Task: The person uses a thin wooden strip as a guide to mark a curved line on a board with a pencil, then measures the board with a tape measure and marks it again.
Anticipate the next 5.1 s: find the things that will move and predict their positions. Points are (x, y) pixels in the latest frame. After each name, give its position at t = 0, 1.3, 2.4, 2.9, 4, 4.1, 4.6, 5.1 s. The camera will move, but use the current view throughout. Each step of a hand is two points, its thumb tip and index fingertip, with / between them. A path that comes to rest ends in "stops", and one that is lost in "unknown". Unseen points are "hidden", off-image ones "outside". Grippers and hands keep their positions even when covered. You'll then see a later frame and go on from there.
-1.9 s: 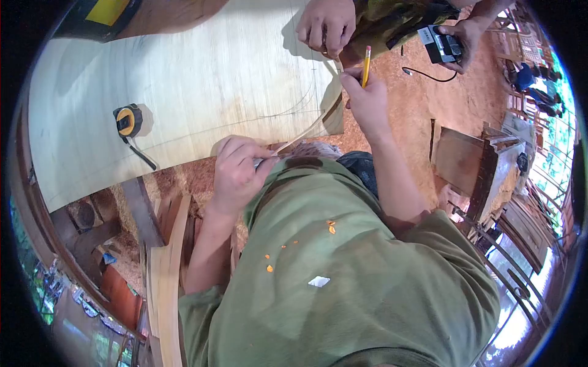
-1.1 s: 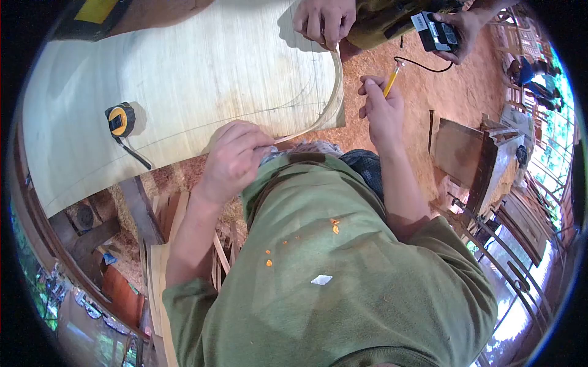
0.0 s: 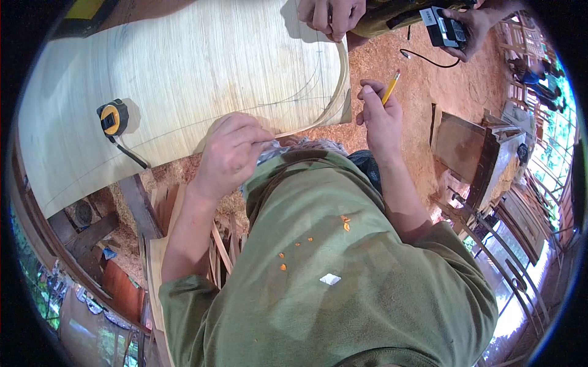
yellow pencil: (390, 89) (372, 90) (379, 92) (386, 94) (360, 87) (360, 88) (370, 84) (389, 156)
thin wooden strip: (335, 99) (337, 112) (338, 113) (332, 110) (332, 117) (332, 118) (335, 111) (336, 106)
left hand: (264, 144)/(267, 139) (268, 143)/(271, 142) (266, 143)/(270, 145) (268, 143)/(262, 148) (267, 144)/(260, 148) (267, 144)/(260, 148) (267, 143)/(270, 145) (265, 143)/(262, 147)
right hand: (365, 88)/(360, 85) (353, 85)/(356, 79) (380, 77)/(369, 65) (379, 75)/(371, 64) (359, 69)/(354, 63) (359, 69)/(354, 63) (360, 69)/(348, 63) (388, 128)/(381, 116)

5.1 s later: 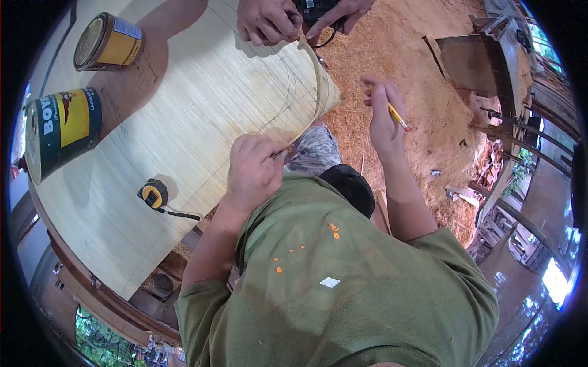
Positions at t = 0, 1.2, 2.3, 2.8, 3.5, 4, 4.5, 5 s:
yellow pencil: (391, 110) (350, 105) (349, 107) (348, 107) (348, 108) (341, 102) (347, 91) (333, 58)
thin wooden strip: (321, 94) (319, 96) (319, 96) (318, 98) (318, 96) (318, 109) (320, 109) (322, 104)
right hand: (375, 86)/(365, 79) (322, 108)/(321, 97) (322, 108)/(319, 96) (320, 108)/(320, 94) (321, 108)/(320, 96) (323, 109)/(324, 97) (327, 96)/(327, 87) (320, 72)/(325, 73)

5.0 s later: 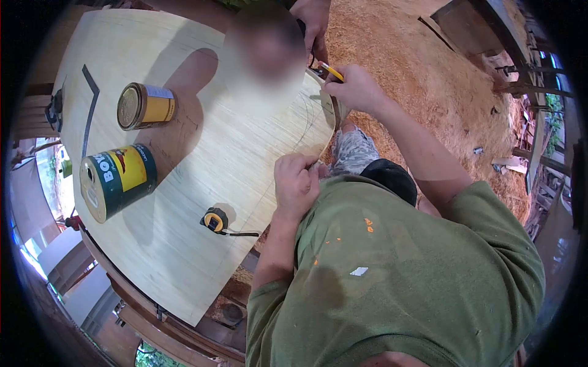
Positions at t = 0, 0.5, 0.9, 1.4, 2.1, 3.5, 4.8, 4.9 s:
yellow pencil: (333, 72) (337, 69) (340, 74) (340, 73) (341, 73) (335, 54) (307, 62) (304, 62)
right hand: (327, 88)/(332, 87) (324, 83)/(329, 85) (327, 92)/(330, 89) (325, 92)/(329, 89) (327, 90)/(331, 89) (330, 55)/(329, 55) (303, 70)/(301, 63) (301, 72)/(299, 64)

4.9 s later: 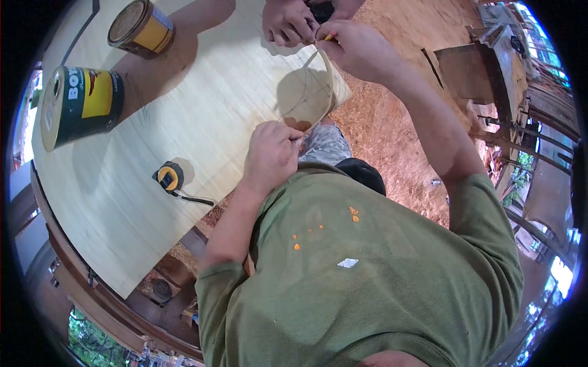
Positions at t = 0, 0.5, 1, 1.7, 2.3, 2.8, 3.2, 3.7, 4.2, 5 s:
yellow pencil: (329, 38) (319, 47) (322, 42) (319, 55) (321, 76) (326, 69) (325, 82) (325, 78) (328, 78) (327, 97)
thin wooden strip: (333, 89) (328, 86) (328, 87) (326, 87) (324, 93) (324, 91) (325, 100) (325, 99) (325, 91) (325, 87)
right hand: (323, 44)/(321, 37) (315, 51)/(316, 45) (315, 48)/(312, 42) (315, 59)/(318, 54) (321, 78)/(326, 74) (322, 73)/(326, 70) (322, 87)/(322, 81) (322, 87)/(326, 84) (322, 82)/(326, 77) (322, 94)/(322, 98)

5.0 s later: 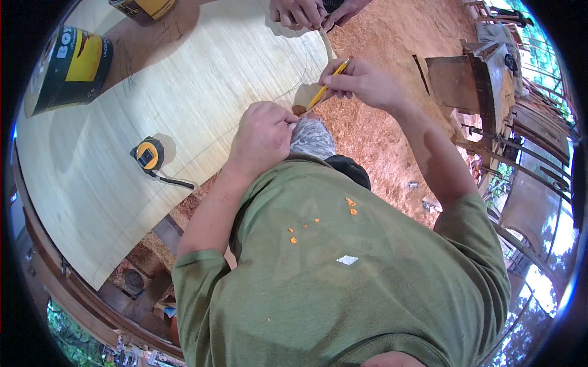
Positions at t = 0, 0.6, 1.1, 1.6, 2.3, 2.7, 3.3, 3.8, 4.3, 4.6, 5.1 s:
yellow pencil: (329, 83) (330, 88) (339, 86) (340, 87) (338, 83) (347, 63) (330, 51) (327, 26) (312, 21) (339, 41) (442, 119)
thin wooden strip: (328, 73) (329, 71) (330, 73) (331, 72) (330, 71) (331, 76) (330, 78) (330, 77) (330, 77) (330, 74) (236, 74)
left hand: (291, 127)/(289, 126) (291, 128)/(291, 126) (291, 128)/(290, 128) (291, 127)/(290, 127) (291, 128)/(289, 127) (292, 128)/(292, 126) (291, 128)/(292, 126) (292, 128)/(293, 124) (290, 130)/(292, 126) (292, 129)/(291, 127) (199, 94)/(198, 93)
right hand: (325, 79)/(323, 83) (329, 85)/(325, 89) (338, 87)/(331, 88) (336, 91)/(329, 90) (331, 88)/(325, 87) (342, 70)/(339, 67) (327, 64)/(326, 59) (327, 36)/(331, 34) (322, 32)/(327, 30) (341, 43)/(338, 45) (444, 113)/(438, 104)

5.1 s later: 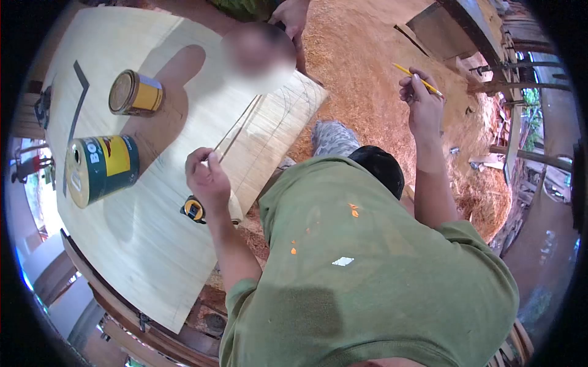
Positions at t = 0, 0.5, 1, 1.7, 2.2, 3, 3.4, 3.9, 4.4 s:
yellow pencil: (418, 81) (395, 66) (377, 97) (397, 150) (385, 152) (379, 150) (380, 150) (383, 121) (382, 58)
thin wooden strip: (235, 127) (174, 162) (173, 169) stops
left hand: (212, 154)/(211, 153) (158, 216)/(157, 223) (175, 247)/(185, 259) stops
right hand: (416, 74)/(408, 68) (384, 59)/(376, 56) (372, 103)/(368, 102) (403, 168)/(386, 165) (389, 169)/(376, 166) (380, 162)/(367, 162) (382, 162)/(369, 162) (392, 141)/(369, 126) (376, 56)/(370, 70)

